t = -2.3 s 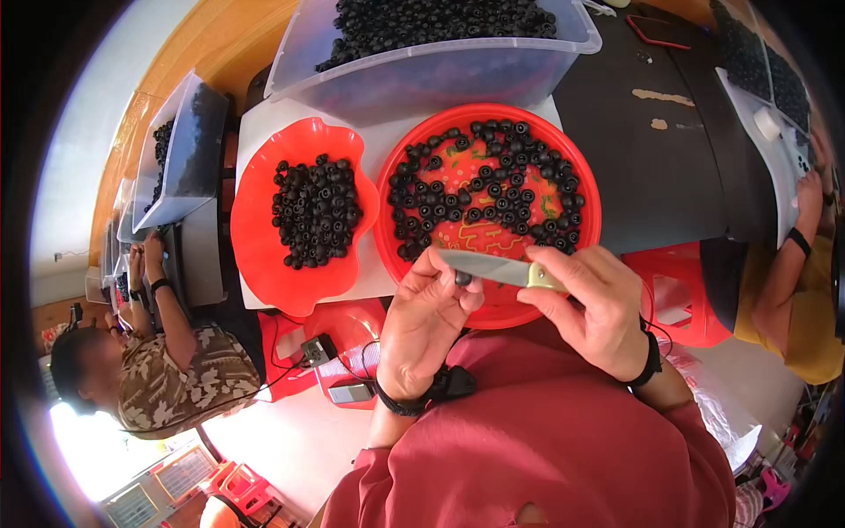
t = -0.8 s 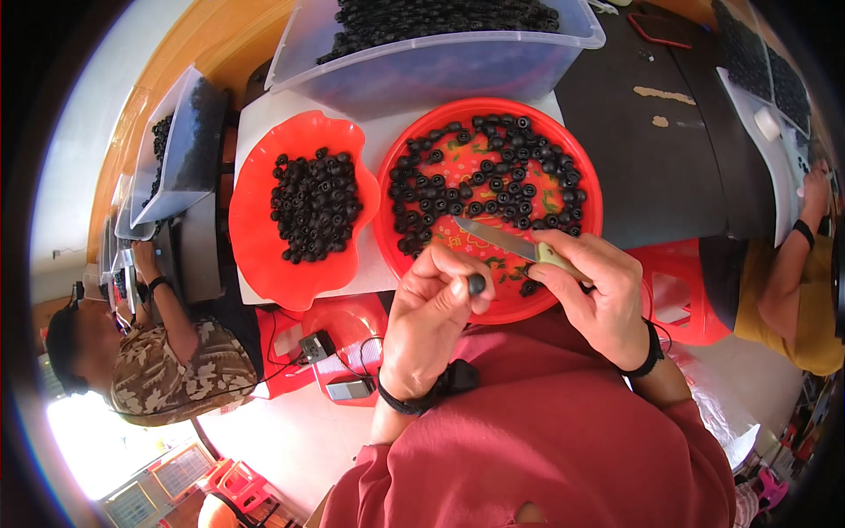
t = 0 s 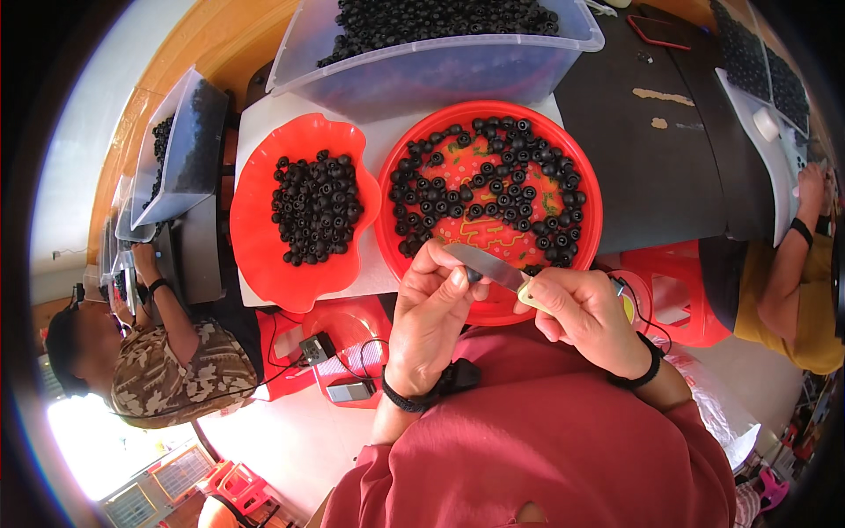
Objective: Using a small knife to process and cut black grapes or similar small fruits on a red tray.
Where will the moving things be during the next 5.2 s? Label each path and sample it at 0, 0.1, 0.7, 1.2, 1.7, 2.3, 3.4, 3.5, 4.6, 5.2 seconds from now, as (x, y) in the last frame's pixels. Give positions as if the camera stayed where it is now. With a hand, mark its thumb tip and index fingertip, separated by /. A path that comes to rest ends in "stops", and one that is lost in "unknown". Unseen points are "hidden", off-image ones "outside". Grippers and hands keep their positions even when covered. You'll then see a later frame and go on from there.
small knife with pale green handle: (516, 281) (516, 281) (529, 239) (500, 235) (547, 222) (558, 243) (494, 257) (494, 256) (502, 287) (532, 257)
small round black fruit: (473, 273) (473, 273) (491, 275) (491, 282) (308, 223) hidden hidden hidden hidden hidden
small round black fruit: hidden hidden hidden hidden (432, 274) hidden (483, 291) (483, 292) (470, 266) (463, 275)
left hand: (457, 269)/(456, 265) (455, 270)/(455, 264) (476, 275)/(480, 268) (480, 282)/(475, 254) (299, 239)/(294, 219) (440, 281)/(434, 255) (471, 290)/(470, 268) (470, 290)/(470, 268) (453, 285)/(457, 259) (455, 278)/(452, 264)
right hand: (531, 284)/(522, 310) (532, 279)/(521, 315) (517, 281)/(519, 265) (494, 276)/(490, 274) (532, 264)/(526, 266) (544, 277)/(541, 280) (488, 308)/(485, 274) (488, 307)/(485, 275) (507, 314)/(527, 274) (534, 281)/(552, 254)

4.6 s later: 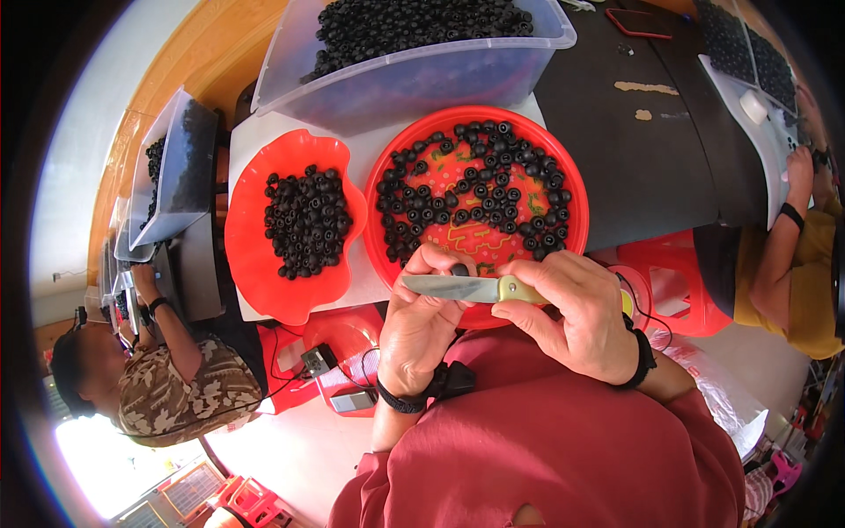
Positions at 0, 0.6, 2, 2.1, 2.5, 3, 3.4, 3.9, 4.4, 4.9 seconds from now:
small knife with pale green handle: (491, 289) (520, 258) (497, 296) (501, 290) (495, 264) (477, 258) (487, 256) (501, 288) (499, 316) (505, 289)
small round black fruit: (459, 271) (452, 279) (454, 276) (455, 272) (468, 286) (473, 284) (475, 284) (460, 275) (465, 269) (463, 267)
left hand: (442, 290)/(446, 264) (442, 284)/(439, 269) (445, 289)/(442, 269) (443, 288)/(442, 269) (453, 289)/(452, 268) (463, 291)/(457, 263) (461, 284)/(459, 257) (451, 279)/(446, 263) (450, 275)/(456, 260) (446, 273)/(449, 257)
right hand: (497, 315)/(515, 275) (522, 281)/(539, 253) (505, 317)/(519, 283) (509, 305)/(525, 275) (493, 302)/(503, 267) (484, 286)/(480, 283) (493, 289)/(486, 271) (509, 309)/(522, 299) (502, 333)/(518, 324) (508, 305)/(528, 294)

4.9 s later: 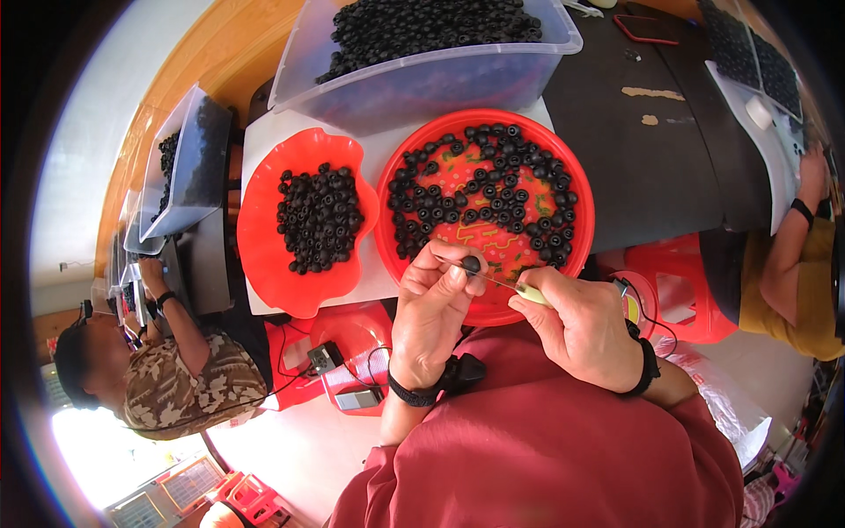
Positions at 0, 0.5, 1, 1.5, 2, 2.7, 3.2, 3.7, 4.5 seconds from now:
small knife with pale green handle: (511, 288) (500, 311) (503, 302) (515, 278) (528, 260) (545, 236) (654, 162) (616, 182) (604, 178)
small round black fruit: (470, 265) (476, 256) (473, 252) (475, 259) (480, 254) (532, 281) hidden hidden hidden
left hand: (453, 271)/(457, 255) (458, 261)/(465, 248) (461, 258)/(461, 240) (457, 263)/(463, 248) (465, 257)/(470, 247) (518, 280)/(511, 261) (299, 260)/(289, 251) (407, 280)/(398, 276) (432, 274)/(417, 250)
right hand: (514, 304)/(533, 293) (508, 316)/(526, 306) (511, 307)/(526, 297) (518, 297)/(532, 285) (518, 292)/(530, 267) (535, 268)/(527, 271) (643, 174)/(644, 185) (623, 186)/(624, 179) (615, 182)/(620, 176)

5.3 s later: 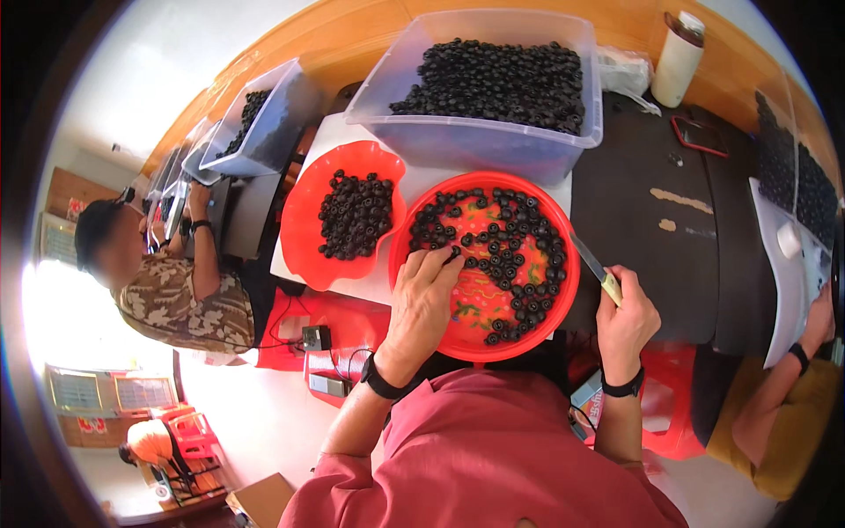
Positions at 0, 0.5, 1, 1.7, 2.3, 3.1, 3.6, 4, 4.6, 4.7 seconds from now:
small knife with pale green handle: (602, 275) (608, 275) (562, 314) (460, 315) (472, 322) (514, 290) (466, 337) (468, 337) (508, 300) (500, 302)
small round black fruit: (454, 252) (446, 288) (422, 306) (445, 318) (440, 298) (420, 319) (421, 306) (421, 309) stops
left hand: (450, 281)/(458, 253) (433, 293)/(443, 278) (409, 310)/(423, 286) (432, 313)/(449, 301) (418, 301)/(437, 287) (408, 310)/(414, 306) (404, 308)/(412, 298) (405, 312)/(411, 302) (401, 310)/(407, 307) (405, 310)/(408, 309)
right hand: (609, 274)/(615, 273) (613, 277)/(615, 271) (542, 321)/(545, 314) (443, 332)/(441, 296) (469, 342)/(483, 303) (504, 314)/(517, 289) (466, 359)/(478, 320) (466, 357)/(480, 321) (507, 316)/(521, 294) (494, 320)/(510, 297)

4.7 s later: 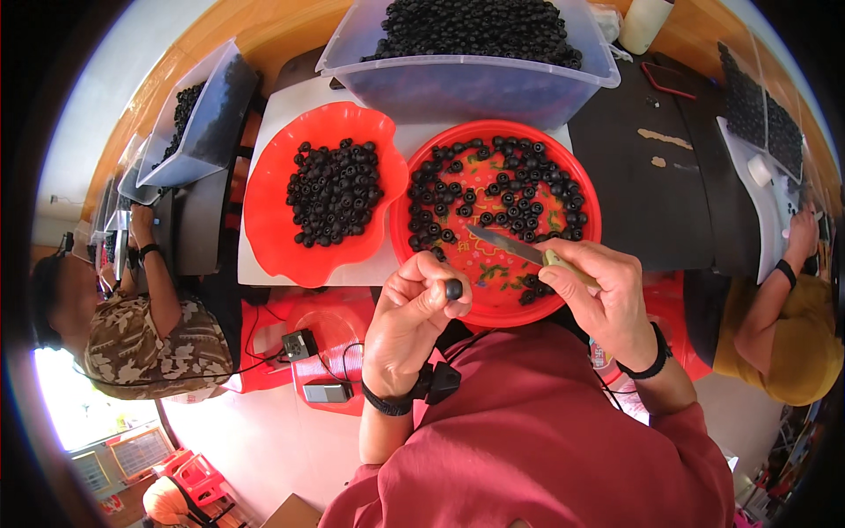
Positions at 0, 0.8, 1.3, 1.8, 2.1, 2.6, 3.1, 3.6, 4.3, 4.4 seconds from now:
small knife with pale green handle: (537, 256) (513, 262) (516, 310) (516, 296) (547, 263) (574, 260) (580, 274) (552, 258) (521, 278) (524, 283)
small round black fruit: (453, 289) (506, 313) (476, 286) (465, 287) (458, 287) hidden hidden hidden hidden hidden
left hand: (439, 288)/(438, 286) (490, 307)/(487, 273) (457, 288)/(459, 273) (456, 301)/(455, 290) (448, 288)/(442, 284) (374, 233)/(371, 224) (439, 249)/(444, 229) (441, 237)/(441, 221) (453, 254)/(464, 237) (453, 255)/(465, 237)
right hand: (537, 276)/(545, 249) (511, 294)/(500, 302) (517, 332)/(533, 293) (522, 314)/(538, 285) (554, 277)/(560, 262) (576, 273)/(582, 263) (583, 290)/(586, 282) (557, 275)/(560, 265) (523, 297)/(535, 269) (522, 303)/(537, 272)

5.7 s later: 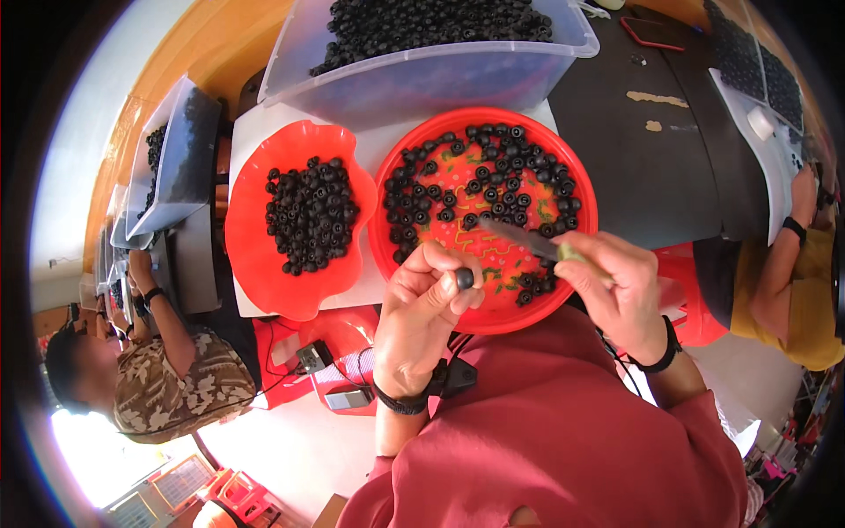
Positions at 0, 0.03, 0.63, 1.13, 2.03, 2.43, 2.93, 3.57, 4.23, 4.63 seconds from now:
small knife with pale green handle: (553, 251) (546, 256) (522, 292) (560, 252) (544, 275) (523, 294) (517, 300) (565, 236) (510, 299) (515, 300)
small round black fruit: (463, 279) (463, 277) (465, 271) (371, 268) hidden hidden hidden hidden hidden hidden
small round black fruit: hidden hidden hidden (436, 269) (451, 269) (459, 275) (465, 280) (448, 302) (446, 280) (446, 279)
left hand: (452, 288)/(452, 271) (452, 285)/(451, 269) (449, 283)/(450, 264) (360, 273)/(357, 271) (446, 273)/(448, 255) (444, 273)/(458, 254) (445, 287)/(457, 262) (439, 291)/(438, 278) (429, 282)/(432, 265) (432, 277)/(432, 261)
right hand: (557, 265)/(565, 243) (551, 272)/(559, 247) (524, 315)/(538, 275) (561, 273)/(571, 249) (547, 291)/(556, 264) (526, 315)/(537, 281) (517, 319)/(533, 282) (558, 254)/(569, 232) (511, 324)/(527, 282) (515, 319)/(532, 280)

